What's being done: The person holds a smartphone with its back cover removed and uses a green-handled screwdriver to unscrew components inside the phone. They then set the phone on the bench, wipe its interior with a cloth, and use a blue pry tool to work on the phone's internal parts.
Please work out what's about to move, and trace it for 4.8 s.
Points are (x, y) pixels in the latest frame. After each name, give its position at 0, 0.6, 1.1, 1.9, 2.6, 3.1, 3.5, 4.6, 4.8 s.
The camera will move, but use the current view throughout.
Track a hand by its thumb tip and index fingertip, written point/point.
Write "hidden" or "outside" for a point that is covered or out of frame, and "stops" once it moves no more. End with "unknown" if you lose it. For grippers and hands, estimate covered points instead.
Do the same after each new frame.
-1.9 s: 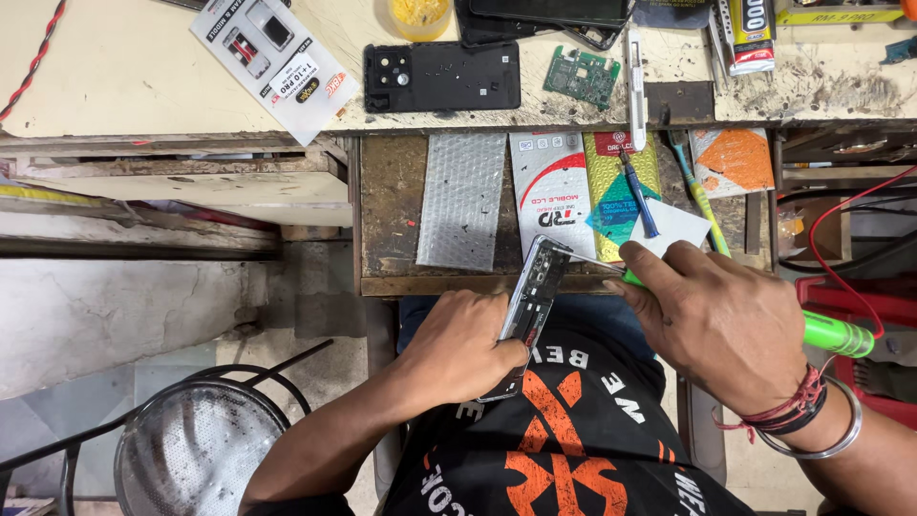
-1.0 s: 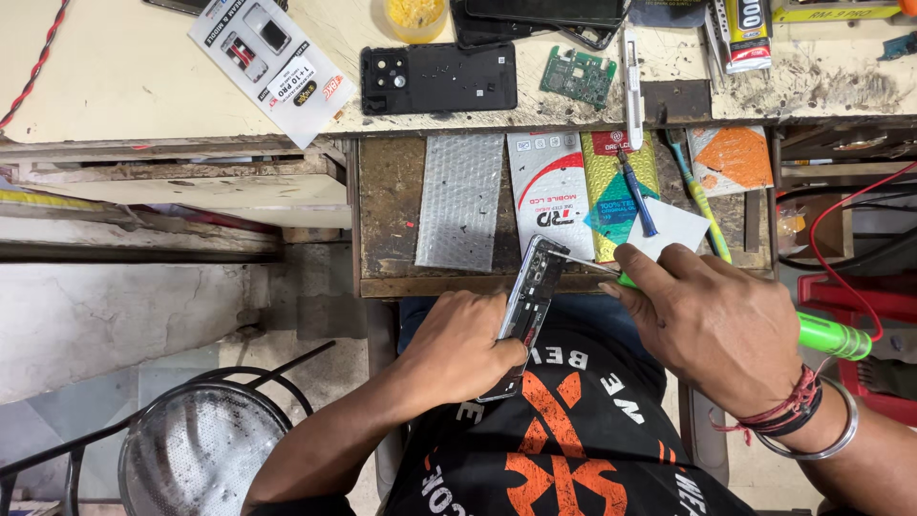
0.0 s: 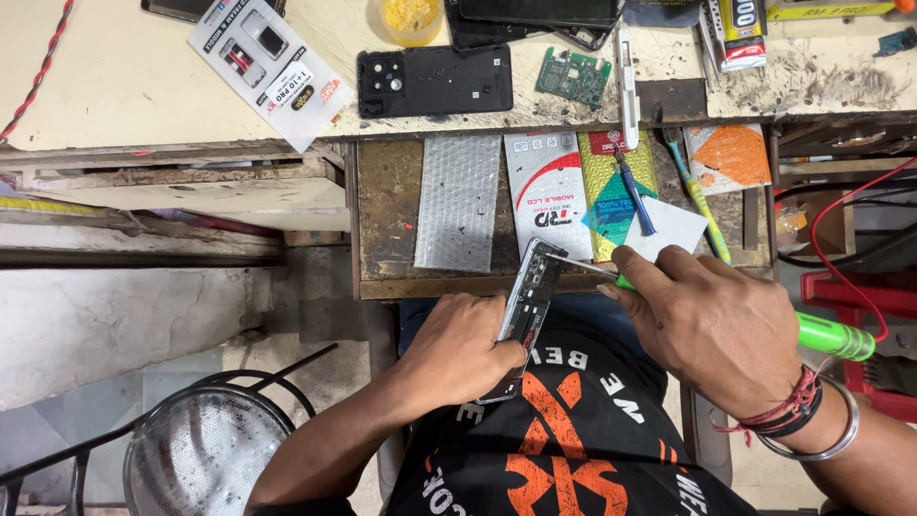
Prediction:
smartphone without back cover: (524, 317) (520, 318) (522, 317) (522, 317) (523, 316) (523, 314) (527, 300) (517, 334) (511, 342)
green-handled corded screwdriver: (731, 308) (730, 306) (728, 303) (724, 306) (725, 305) (742, 308) (766, 311) (709, 300) (713, 299)
left hand: (516, 347)/(494, 341) (510, 346)/(493, 335) (512, 343)/(493, 332) (510, 344)/(493, 336) (512, 342)/(494, 330) (518, 341)/(504, 322) (533, 335)/(544, 311) (529, 361)/(532, 346) (523, 372)/(519, 357)
right hand: (613, 294)/(621, 258) (611, 288)/(621, 252) (614, 283)/(622, 247) (610, 292)/(621, 253) (613, 283)/(623, 250) (622, 286)/(629, 245) (673, 266)/(684, 237) (624, 282)/(641, 251) (627, 288)/(640, 254)

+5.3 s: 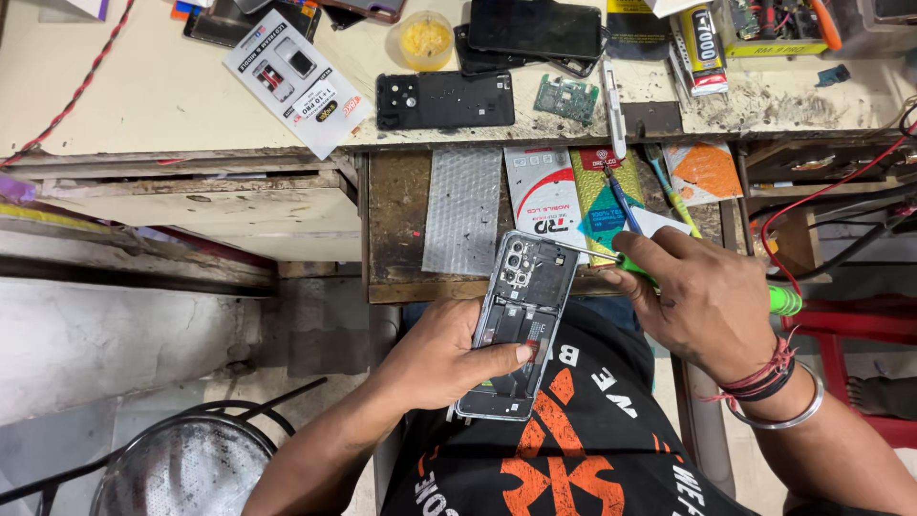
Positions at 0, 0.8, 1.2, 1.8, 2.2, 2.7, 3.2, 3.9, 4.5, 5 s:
smartphone without back cover: (517, 325) (510, 296) (519, 304) (472, 229) (460, 224) (480, 243) (560, 327) (547, 328) stops
green-handled corded screwdriver: (691, 280) (663, 297) (666, 287) (653, 318) (653, 315) (613, 276) (664, 267) (705, 285) (697, 290) (698, 292)
left hand: (528, 352)/(526, 343) (517, 318)/(525, 310) (527, 325)/(537, 317) (496, 249)/(498, 240) (488, 248)/(492, 237) (506, 265)/(483, 219) (438, 305)/(576, 305) (562, 276)/(554, 299) stops
right hand: (609, 275)/(620, 241) (602, 291)/(610, 265) (600, 269)/(612, 249) (594, 316)/(605, 291) (595, 310)/(607, 287) (563, 279)/(571, 256) (615, 286)/(602, 267) (625, 288)/(644, 266) (615, 288)/(630, 262) (616, 289)/(630, 264)

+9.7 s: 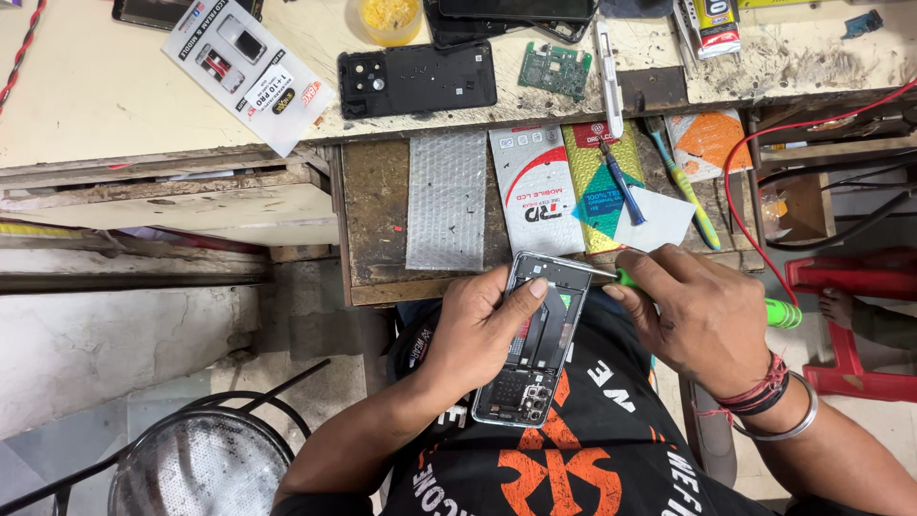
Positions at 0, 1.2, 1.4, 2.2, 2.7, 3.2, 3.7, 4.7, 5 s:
smartphone without back cover: (530, 340) (527, 339) (526, 339) (523, 341) (465, 278) (475, 211) (473, 212) (474, 204) (474, 204)
green-handled corded screwdriver: (691, 292) (698, 294) (701, 294) (699, 298) (700, 288) (705, 279) (689, 276) (632, 311) (629, 332)
left hand: (541, 283)/(540, 301) (537, 285)/(534, 305) (534, 284)/(529, 306) (529, 288)/(534, 303) (510, 235)/(495, 225) (521, 197)/(510, 170) (524, 210)/(523, 184) (514, 330)/(486, 336) (503, 348)/(476, 353)
right hand: (610, 291)/(623, 257) (616, 292)/(633, 262) (617, 293)/(634, 263) (624, 296)/(638, 264) (642, 276)/(652, 255) (643, 262)/(651, 247) (613, 267)/(621, 243) (573, 331)/(564, 304) (576, 355)/(576, 336)

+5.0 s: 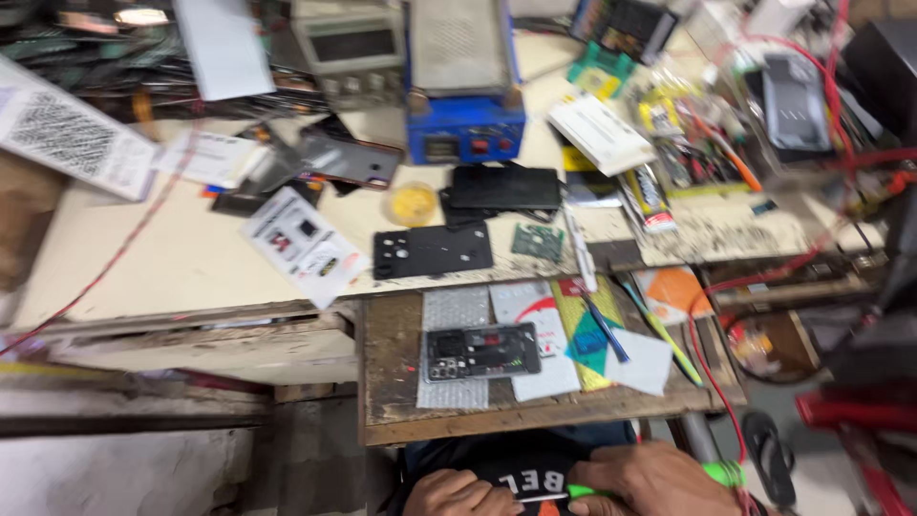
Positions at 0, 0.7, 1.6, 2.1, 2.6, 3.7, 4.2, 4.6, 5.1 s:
green-handled corded screwdriver: (638, 484) (770, 222) (740, 144) stops
left hand: (512, 501)/(485, 506) (435, 376)/(448, 351) (432, 354)/(446, 337) (449, 341)/(455, 322) (447, 346)/(452, 324) (449, 361)/(453, 351) (448, 352)/(452, 348) (424, 350)/(423, 344) (435, 350)/(417, 349)
right hand: (585, 509)/(584, 488) (755, 187)/(741, 183) unknown

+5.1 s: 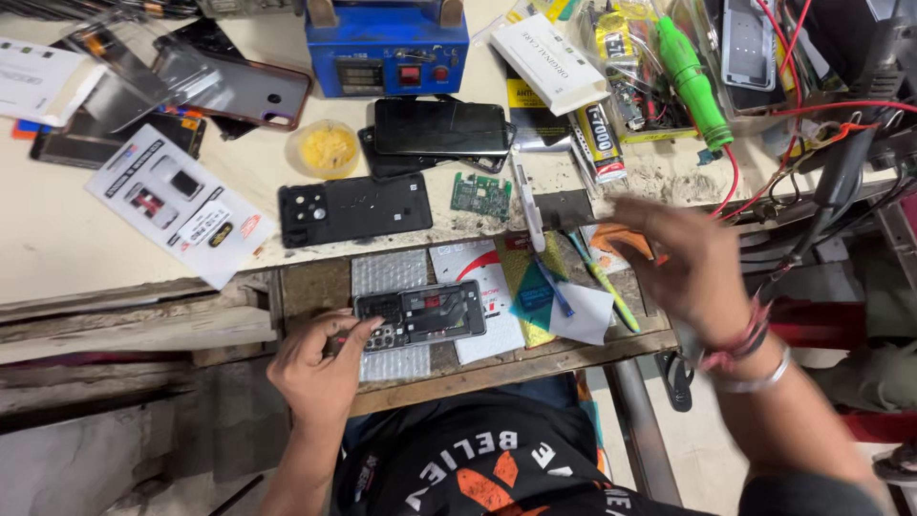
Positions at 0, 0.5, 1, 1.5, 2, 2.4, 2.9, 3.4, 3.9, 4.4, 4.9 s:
small white cloth: (582, 312) (582, 312) (582, 312) (582, 312) (582, 312) (628, 307) (627, 365) (512, 397) (542, 355) (555, 330) (425, 345)
left hand: (368, 318)/(347, 319) (420, 345)/(378, 279) (423, 363)/(389, 287) (426, 373)/(393, 297) (423, 369)/(394, 304) (415, 354)/(391, 305) (401, 357)/(378, 304) (461, 412)/(461, 400) (399, 491)/(413, 451) (375, 393)/(346, 333) (393, 372)/(360, 287)
right hand: (619, 245)/(614, 209) (601, 293)/(606, 266) (600, 168)/(618, 144) (598, 259)/(606, 250) (599, 322)/(603, 300) (644, 313)/(655, 305) (617, 363)/(627, 362) (511, 397)/(507, 390) (551, 378)/(532, 359) (548, 346)/(539, 329) (422, 348)/(401, 341)

